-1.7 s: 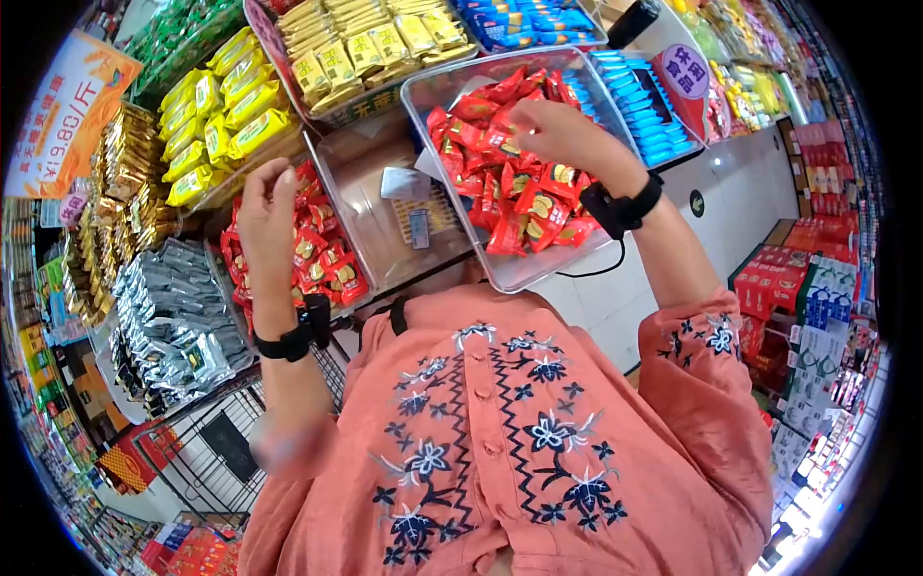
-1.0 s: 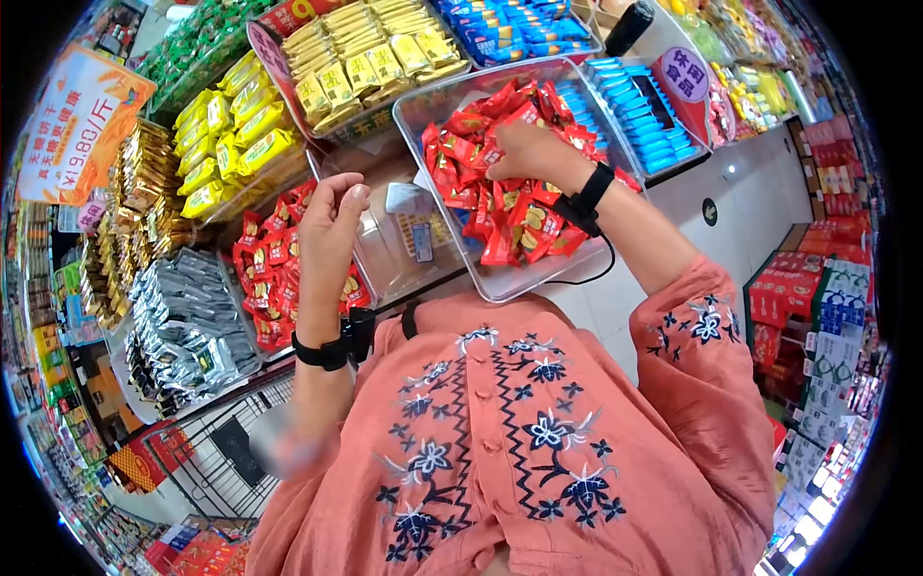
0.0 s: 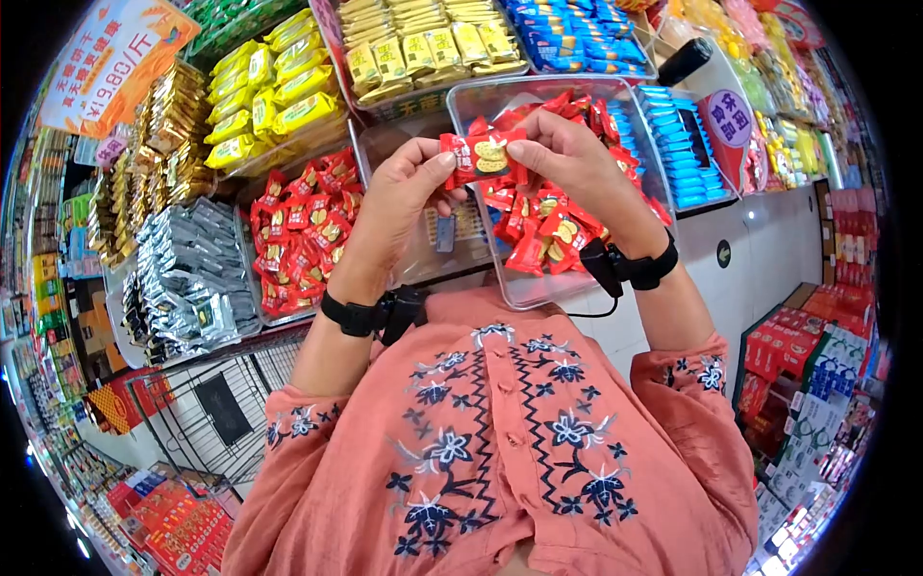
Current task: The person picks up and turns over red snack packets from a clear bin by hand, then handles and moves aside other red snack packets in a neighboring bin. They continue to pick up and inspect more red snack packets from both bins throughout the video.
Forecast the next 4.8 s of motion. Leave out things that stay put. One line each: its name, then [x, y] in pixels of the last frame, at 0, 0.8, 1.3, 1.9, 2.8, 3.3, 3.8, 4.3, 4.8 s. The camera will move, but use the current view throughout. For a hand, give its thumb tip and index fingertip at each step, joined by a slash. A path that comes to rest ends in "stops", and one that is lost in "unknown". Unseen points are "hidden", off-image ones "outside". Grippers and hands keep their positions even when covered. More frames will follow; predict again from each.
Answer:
red snack packet: [482, 156] [273, 195] hidden hidden hidden hidden hidden hidden hidden
red snack packet: hidden hidden hidden hidden hidden hidden [497, 142] [527, 128] [498, 139]
left hand: [450, 153]/[459, 155] [269, 204]/[263, 200] [239, 205]/[233, 196] [247, 195]/[245, 186] [274, 187]/[276, 178] [292, 159]/[293, 149] [374, 181]/[375, 168] [431, 151]/[442, 148] [473, 154]/[480, 156]
right hand: [513, 146]/[516, 149] [478, 150]/[474, 157] [461, 153]/[460, 157] [465, 159]/[464, 164] [492, 165]/[492, 172] [549, 141]/[549, 140] [503, 154]/[511, 140] [554, 129]/[551, 135] [530, 144]/[533, 153]

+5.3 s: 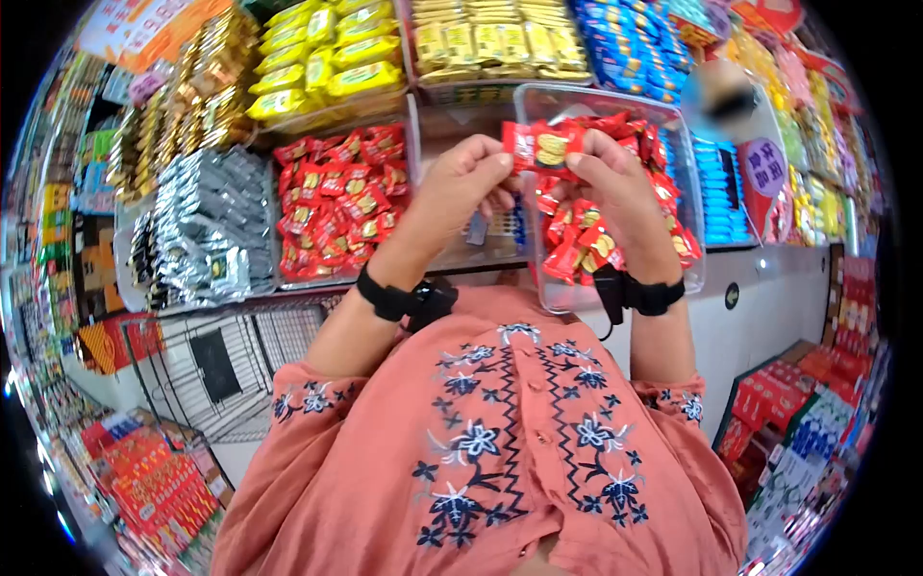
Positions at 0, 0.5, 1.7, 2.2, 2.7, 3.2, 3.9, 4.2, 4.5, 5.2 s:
red snack packet: [544, 147] [429, 151] hidden hidden hidden hidden hidden hidden hidden hidden
red snack packet: hidden hidden hidden hidden hidden [620, 137] [574, 142] [560, 142] [546, 140] [343, 131]
left hand: [508, 157]/[513, 164] [427, 160]/[427, 152] [314, 159]/[308, 150] [360, 137]/[351, 125] [425, 161]/[420, 149] [458, 157]/[459, 149] [554, 130]/[556, 135] [538, 129]/[541, 134] [518, 127]/[519, 130] [342, 149]/[333, 138]
right hand: [572, 153]/[575, 162] [544, 164]/[542, 173] [585, 160]/[579, 167] [631, 119]/[624, 107] [614, 130]/[609, 115] [637, 138]/[628, 131] [620, 173]/[604, 154] [595, 155]/[590, 155] [589, 151]/[583, 157] [598, 153]/[582, 151]

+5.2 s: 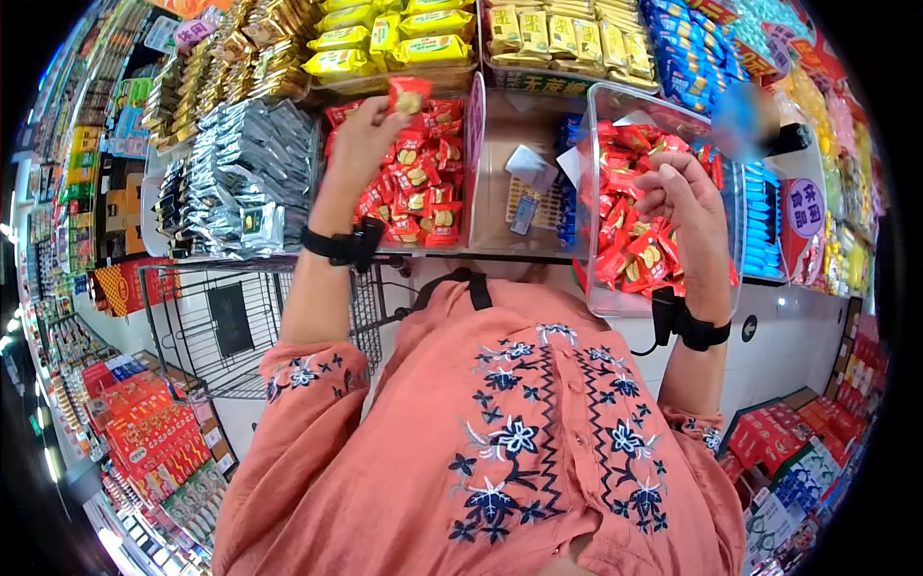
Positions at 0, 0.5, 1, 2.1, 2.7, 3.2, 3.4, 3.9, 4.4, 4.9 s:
red snack packet: [408, 98] [350, 113] hidden hidden hidden hidden hidden hidden hidden hidden
red snack packet: hidden hidden hidden [668, 157] [694, 162] [649, 178] [651, 171] [637, 170] [603, 144] [586, 147]
left hand: [405, 115]/[395, 104] [367, 125]/[362, 111] [371, 122]/[369, 110] [504, 125]/[504, 114] [592, 145]/[598, 151] [630, 160]/[633, 161] [625, 158]/[631, 165] [605, 162]/[607, 171] [595, 143]/[597, 135] [555, 127]/[558, 132]
right hand: [670, 167]/[653, 161] [670, 168]/[656, 162] [664, 175]/[651, 171] [683, 172]/[686, 158] [707, 177]/[700, 167] [679, 201]/[673, 189] [685, 180]/[677, 180] [679, 174]/[669, 182] [637, 158]/[624, 156] [620, 152]/[615, 167]

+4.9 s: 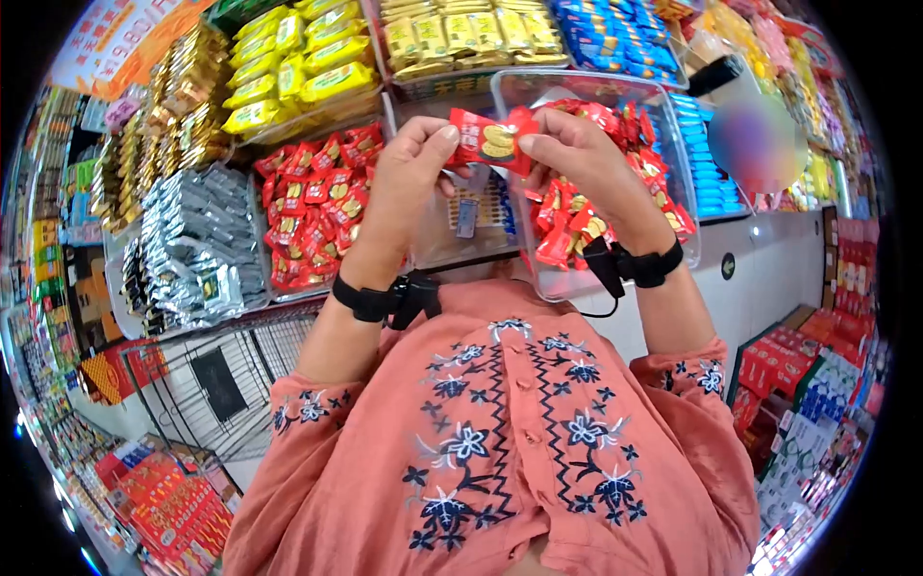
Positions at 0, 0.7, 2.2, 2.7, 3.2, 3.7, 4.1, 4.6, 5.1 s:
red snack packet: [490, 141] [280, 186] hidden hidden hidden hidden hidden hidden hidden
red snack packet: hidden hidden [594, 124] [598, 126] [583, 131] [580, 120] [530, 157] [510, 147] [452, 147]
left hand: [455, 130]/[461, 134] [298, 186]/[297, 184] [329, 157]/[305, 149] [430, 124]/[419, 113] [461, 152]/[454, 142] [470, 134]/[485, 141] [493, 148]/[500, 141] [480, 149]/[475, 130] [433, 145]/[445, 142]
right hand: [524, 137]/[525, 152] [524, 131]/[513, 136] [622, 133]/[607, 132] [608, 133]/[608, 113] [589, 129]/[595, 120] [616, 125]/[613, 123] [574, 163]/[565, 155] [558, 149]/[541, 133] [501, 170]/[480, 147]

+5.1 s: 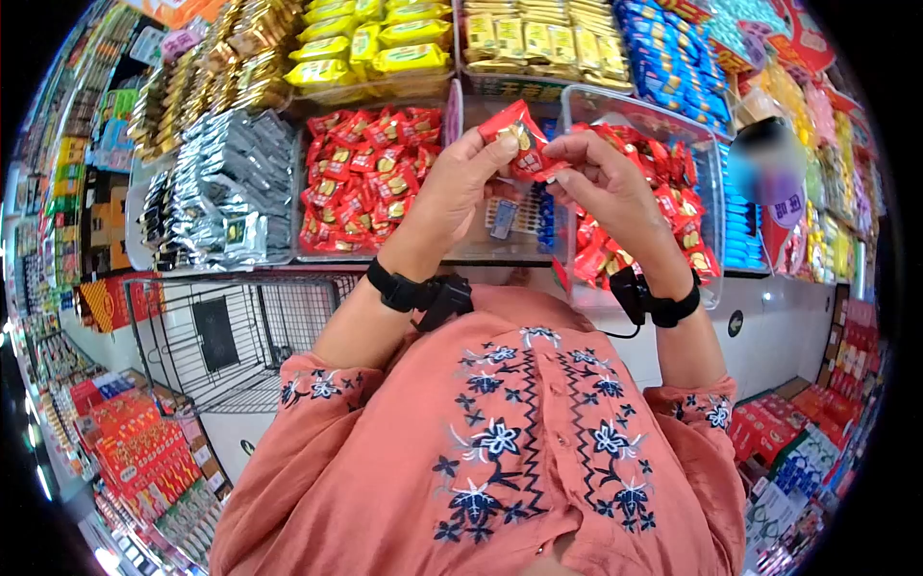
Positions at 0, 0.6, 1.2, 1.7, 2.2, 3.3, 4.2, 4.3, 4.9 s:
red snack packet: [522, 143] [314, 147] hidden hidden hidden hidden hidden hidden hidden
red snack packet: hidden hidden hidden hidden hidden [692, 232] [674, 198] [675, 196] [594, 198]
left hand: [506, 136]/[514, 136] [317, 151]/[301, 150] [321, 145]/[305, 135] [372, 134]/[360, 122] [469, 122]/[459, 115] [681, 210]/[671, 204] [646, 185]/[644, 192] [646, 184]/[643, 190] [587, 192]/[584, 189]
right hand: [566, 174]/[549, 148] [580, 157]/[569, 144] [578, 170]/[571, 163] [603, 172]/[600, 164] [718, 198]/[713, 189] [709, 220]/[698, 223] [702, 211]/[690, 221] [704, 208]/[691, 220] [623, 201]/[614, 212]

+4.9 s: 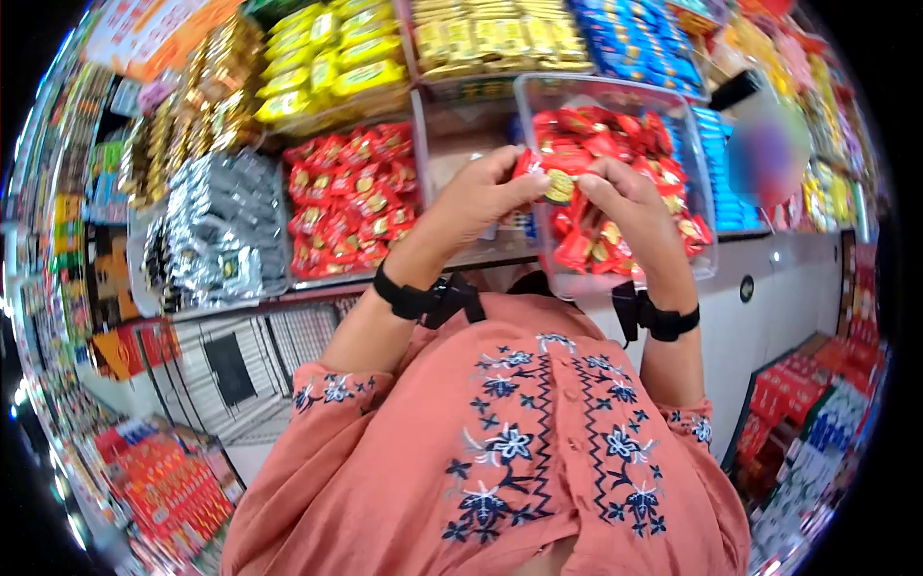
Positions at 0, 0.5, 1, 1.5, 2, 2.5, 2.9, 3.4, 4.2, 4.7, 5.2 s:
red snack packet: [555, 181] [315, 173] [300, 179] [296, 173] hidden hidden hidden hidden hidden hidden hidden
red snack packet: hidden hidden hidden hidden hidden [637, 203] [637, 203] [592, 192] [571, 185] hidden hidden
left hand: [545, 176]/[545, 175] [315, 177]/[312, 174] [306, 185]/[291, 185] [304, 184]/[285, 183] [297, 175]/[279, 174] [451, 141]/[441, 129] [496, 156]/[488, 144] [557, 190]/[538, 163] [553, 196]/[540, 172] [532, 166]/[527, 154] [578, 169]/[576, 156]
right hand: [585, 179]/[580, 192] [553, 153]/[546, 166] [560, 169]/[552, 176] [577, 184]/[569, 191] [606, 191]/[598, 197] [694, 218]/[706, 217] [660, 217]/[674, 201] [600, 211]/[609, 186] [611, 220]/[626, 191] [674, 206]/[689, 189] [632, 219]/[649, 186]

